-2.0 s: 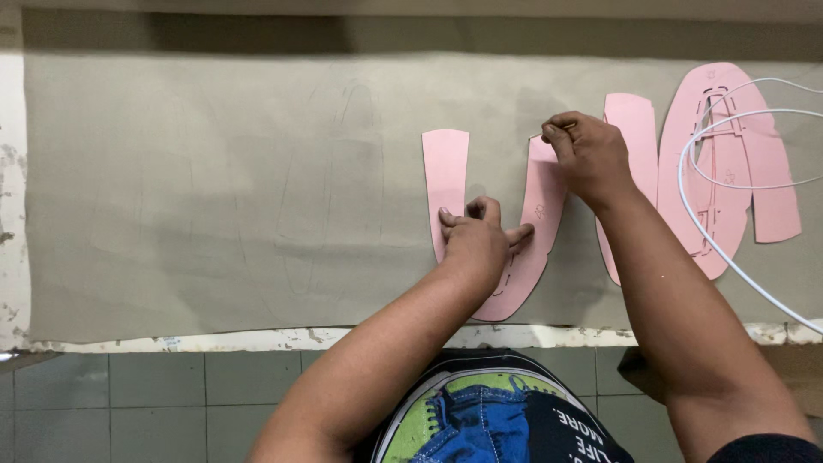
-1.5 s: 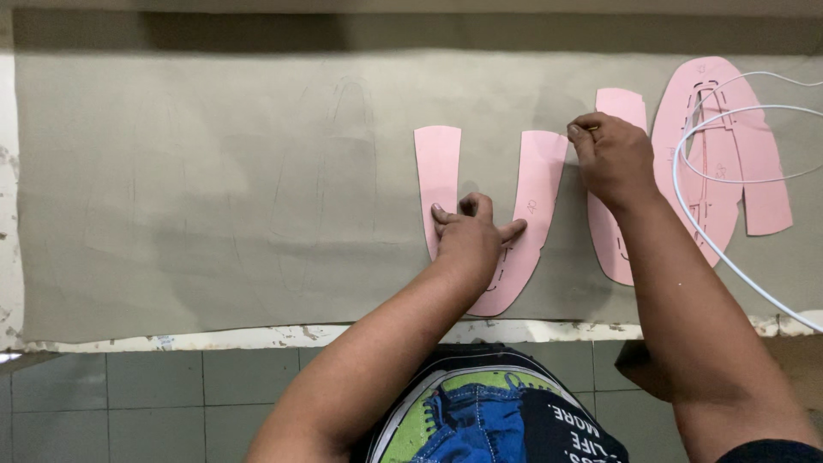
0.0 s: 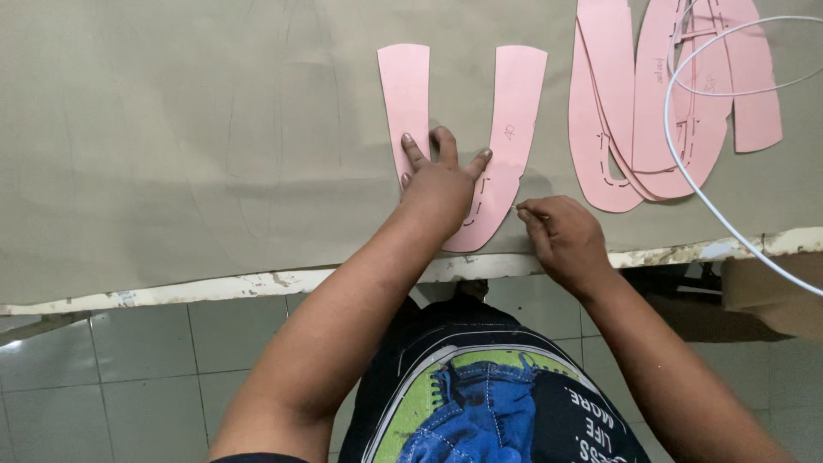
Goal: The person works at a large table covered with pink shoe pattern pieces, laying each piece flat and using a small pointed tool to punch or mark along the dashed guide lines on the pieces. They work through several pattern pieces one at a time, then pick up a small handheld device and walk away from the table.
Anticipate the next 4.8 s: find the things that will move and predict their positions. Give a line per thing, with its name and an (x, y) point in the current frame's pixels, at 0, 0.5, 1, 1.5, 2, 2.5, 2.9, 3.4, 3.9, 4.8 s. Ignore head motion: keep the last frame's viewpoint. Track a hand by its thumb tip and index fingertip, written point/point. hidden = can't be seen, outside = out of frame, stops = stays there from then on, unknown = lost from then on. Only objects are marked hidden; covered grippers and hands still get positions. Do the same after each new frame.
thin gold marking pen: (519, 208) (469, 254) (437, 237) (509, 228) (497, 196) (501, 203) (497, 201) (477, 230) (479, 224) (462, 223)
left hand: (444, 195)/(490, 150) (449, 229)/(450, 139) (429, 203)/(430, 146) (443, 225)/(431, 151) stops
right hand: (519, 219)/(521, 214) (478, 269)/(476, 259) (443, 242)/(443, 233) (513, 234)/(511, 229) (503, 201)/(506, 196) (509, 205)/(507, 202) (500, 211)/(503, 206) (481, 233)/(486, 229) (481, 232)/(483, 226) (467, 225)/(468, 218)

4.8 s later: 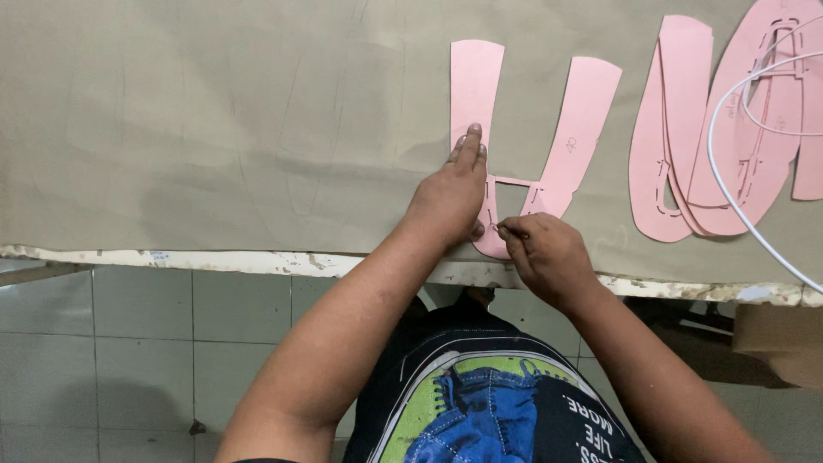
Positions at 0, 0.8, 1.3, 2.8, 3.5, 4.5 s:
thin gold marking pen: (499, 228) (494, 185) (572, 195) (514, 191) (533, 198) hidden
left hand: (472, 228)/(478, 146) (472, 223)/(480, 146) (468, 235)/(476, 148) (464, 218)/(477, 152) (471, 222)/(486, 163) (380, 444)/(385, 407)
right hand: (504, 231)/(505, 223) (502, 198)/(501, 191) (573, 193)/(565, 190) (513, 193)/(510, 186) (537, 197)/(530, 194) (420, 196)/(408, 186)

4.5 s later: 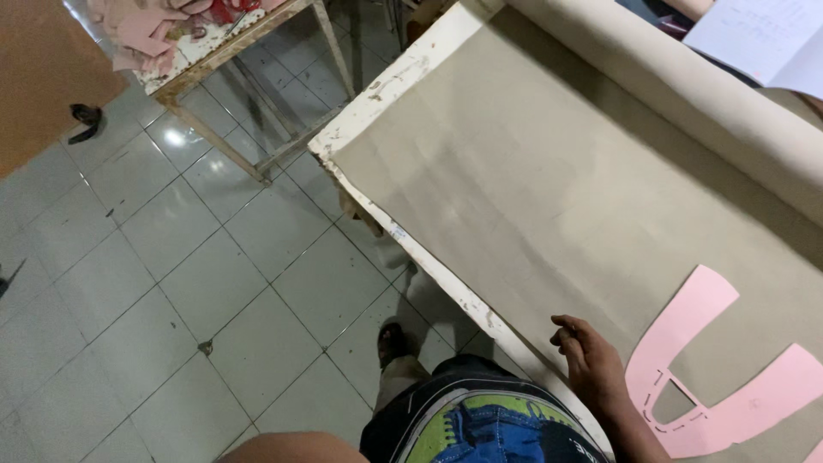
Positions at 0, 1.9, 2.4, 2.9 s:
right hand: (565, 334)/(558, 320) outside outside outside

